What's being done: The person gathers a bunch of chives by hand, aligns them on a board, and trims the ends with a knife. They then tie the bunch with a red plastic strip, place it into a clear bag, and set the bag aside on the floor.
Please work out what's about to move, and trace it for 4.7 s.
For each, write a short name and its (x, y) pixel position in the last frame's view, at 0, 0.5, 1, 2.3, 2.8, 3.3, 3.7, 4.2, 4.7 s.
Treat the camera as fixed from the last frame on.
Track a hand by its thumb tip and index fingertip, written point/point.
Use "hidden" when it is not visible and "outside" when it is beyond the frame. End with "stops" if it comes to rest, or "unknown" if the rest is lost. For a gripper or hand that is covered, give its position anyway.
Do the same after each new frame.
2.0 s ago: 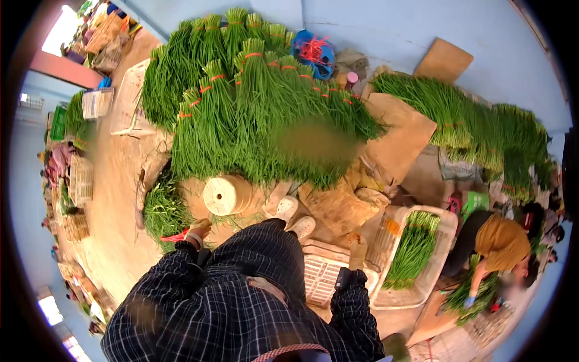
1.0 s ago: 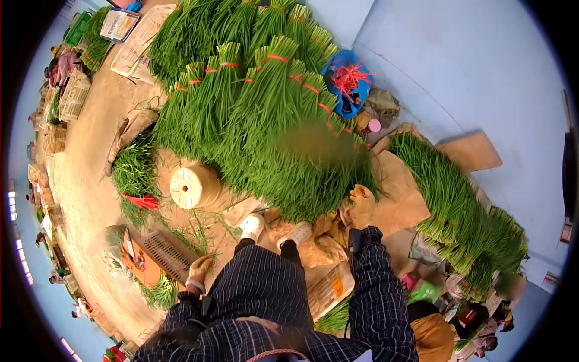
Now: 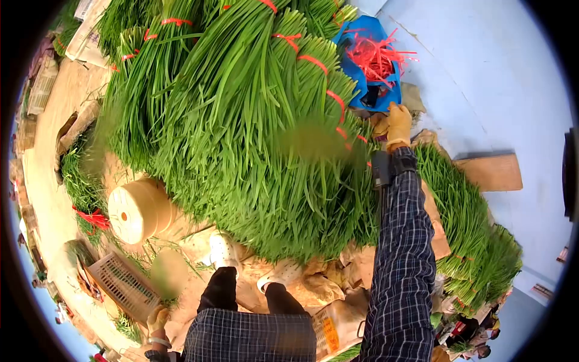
blue plastic bag: (370, 65) (373, 67) (369, 66) (372, 65) (361, 43) stops
clear plastic bag: hidden hidden hidden hidden (384, 75) (427, 9) hidden hidden (61, 313)
left hand: (162, 311)/(160, 306) (160, 299)/(158, 294) (160, 293)/(158, 289) (168, 278)/(166, 276) (167, 288)/(166, 284) (147, 299)/(146, 291) outside/(110, 324) (116, 352)/(109, 340) (79, 334)/(76, 327)
right hand: (391, 102)/(388, 106) (419, 117)/(422, 116) (382, 103)/(383, 100) (376, 100)/(375, 94) (400, 66)/(402, 63) unknown

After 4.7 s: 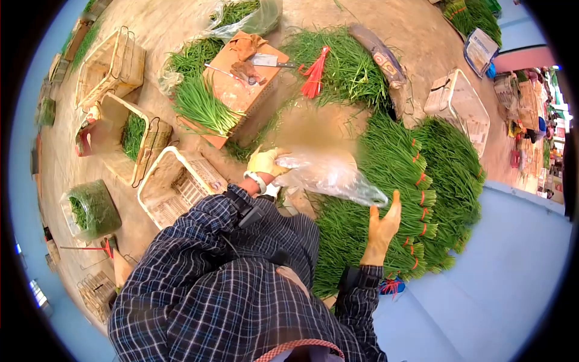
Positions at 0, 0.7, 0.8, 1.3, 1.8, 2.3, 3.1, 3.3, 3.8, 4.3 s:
clear plastic bag: (329, 177) (277, 122) (291, 102) (310, 87) (307, 102) (308, 107) (312, 98) (315, 91) (319, 108) (320, 109)
tied bundle of red plastic strips: (315, 74) (315, 74) (315, 74) (315, 74) (314, 78) (316, 32) (250, 74) stops
left hand: (289, 169)/(288, 154) (227, 109)/(230, 106) (250, 100)/(249, 98) (279, 96)/(276, 94) (297, 95)/(294, 94) (299, 99)/(290, 90) (298, 96)/(297, 94) (301, 82)/(301, 82) (312, 102)/(312, 99) (311, 76)/(311, 71)
right hand: (381, 205)/(397, 193) (303, 137)/(299, 139) (311, 113)/(302, 113) (341, 52)/(339, 49) (323, 57)/(321, 56) (349, 31)/(347, 29) (305, 51)/(302, 44) (338, 59)/(342, 57) (355, 56)/(356, 51) (321, 60)/(322, 56)

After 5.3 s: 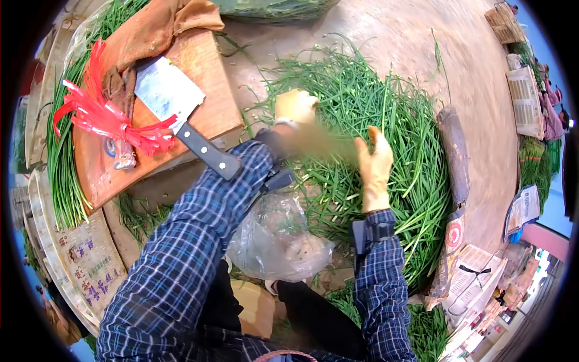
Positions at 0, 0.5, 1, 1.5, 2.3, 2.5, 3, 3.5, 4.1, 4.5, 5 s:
bunch of budded chive stalks: hidden hidden (292, 108) (293, 110) (296, 121) (290, 124) (291, 123) (288, 122) (288, 122) (285, 123) (292, 121)
left hand: (312, 106)/(316, 102) (326, 125)/(301, 118) (303, 114)/(296, 114) (304, 116)/(283, 112) (302, 123)/(292, 117) (294, 121)/(286, 115) (292, 124)/(291, 124) (289, 125)/(292, 124) (287, 124)/(290, 124) (285, 125)/(290, 126) (298, 121)/(295, 120)
right hand: (358, 138)/(373, 127) (345, 127)/(369, 123) (299, 146)/(312, 118) (380, 134)/(382, 133) (301, 145)/(310, 130) (340, 135)/(349, 124) (353, 111)/(358, 112) (383, 111)/(373, 108) (343, 132)/(345, 120) (383, 115)/(384, 113) (299, 151)/(309, 138)

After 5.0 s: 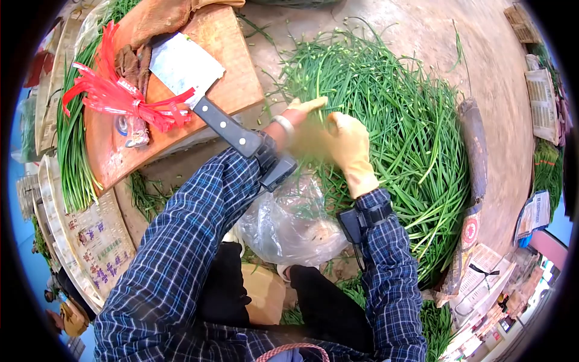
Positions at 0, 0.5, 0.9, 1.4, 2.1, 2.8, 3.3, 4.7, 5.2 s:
left hand: (319, 102)/(315, 101) (321, 101)/(321, 100) (321, 99)/(324, 102) (329, 99)/(330, 100) (316, 93)/(325, 100) (313, 93)/(325, 101) (312, 91)/(324, 100) (317, 95)/(326, 101) (320, 99)/(329, 103)
right hand: (319, 132)/(331, 119) (319, 142)/(321, 126) (439, 112)/(437, 104) (318, 151)/(326, 145) (347, 124)/(354, 117) (330, 112)/(330, 103) (346, 136)/(344, 133) (320, 120)/(327, 113) (330, 131)/(333, 125)

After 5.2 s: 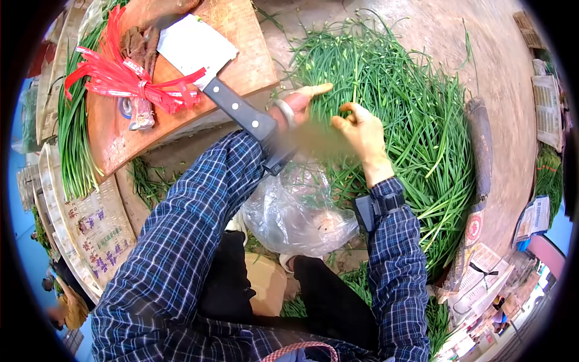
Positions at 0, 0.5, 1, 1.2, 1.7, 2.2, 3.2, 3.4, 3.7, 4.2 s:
bunch of budded chive stalks: (320, 99) (316, 97) (305, 99) (304, 103) (300, 105) (306, 111) (304, 111) (304, 111) (305, 107) (299, 112)
left hand: (331, 87)/(339, 91) (322, 90)/(318, 87) (311, 97)/(312, 94) (310, 94)/(310, 91) (306, 94)/(309, 96) (317, 105)/(318, 104) (311, 96)/(316, 97) (308, 97)/(312, 98) stops
right hand: (340, 119)/(343, 113) (343, 107)/(362, 101) (331, 118)/(336, 101) (372, 133)/(380, 111) (413, 162)/(407, 153) (335, 139)/(342, 142) (394, 175)/(399, 165) (426, 164)/(425, 157) (426, 138)/(421, 134) (311, 116)/(324, 108)

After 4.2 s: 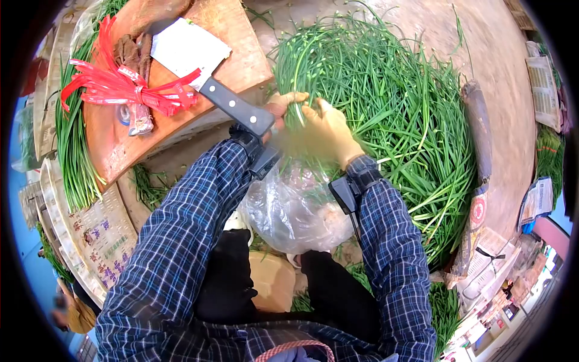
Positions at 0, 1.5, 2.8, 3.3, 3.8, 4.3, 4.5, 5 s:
bunch of budded chive stalks: (293, 107) (306, 106) (301, 99) (305, 103) (305, 107) (305, 106) (305, 104) (302, 99)
left hand: (304, 95)/(307, 94) (312, 90)/(317, 90) (306, 96)/(312, 85) (311, 98)/(316, 88) (309, 112)/(313, 109) (310, 105)/(314, 98) (309, 107)/(315, 97) (311, 94)/(313, 84)
right hand: (306, 110)/(318, 101) (332, 119)/(334, 119) (393, 87)/(393, 84) (407, 105)/(401, 102) (309, 133)/(315, 115) (343, 82)/(375, 80) (351, 75)/(368, 72) (366, 81)/(367, 72)

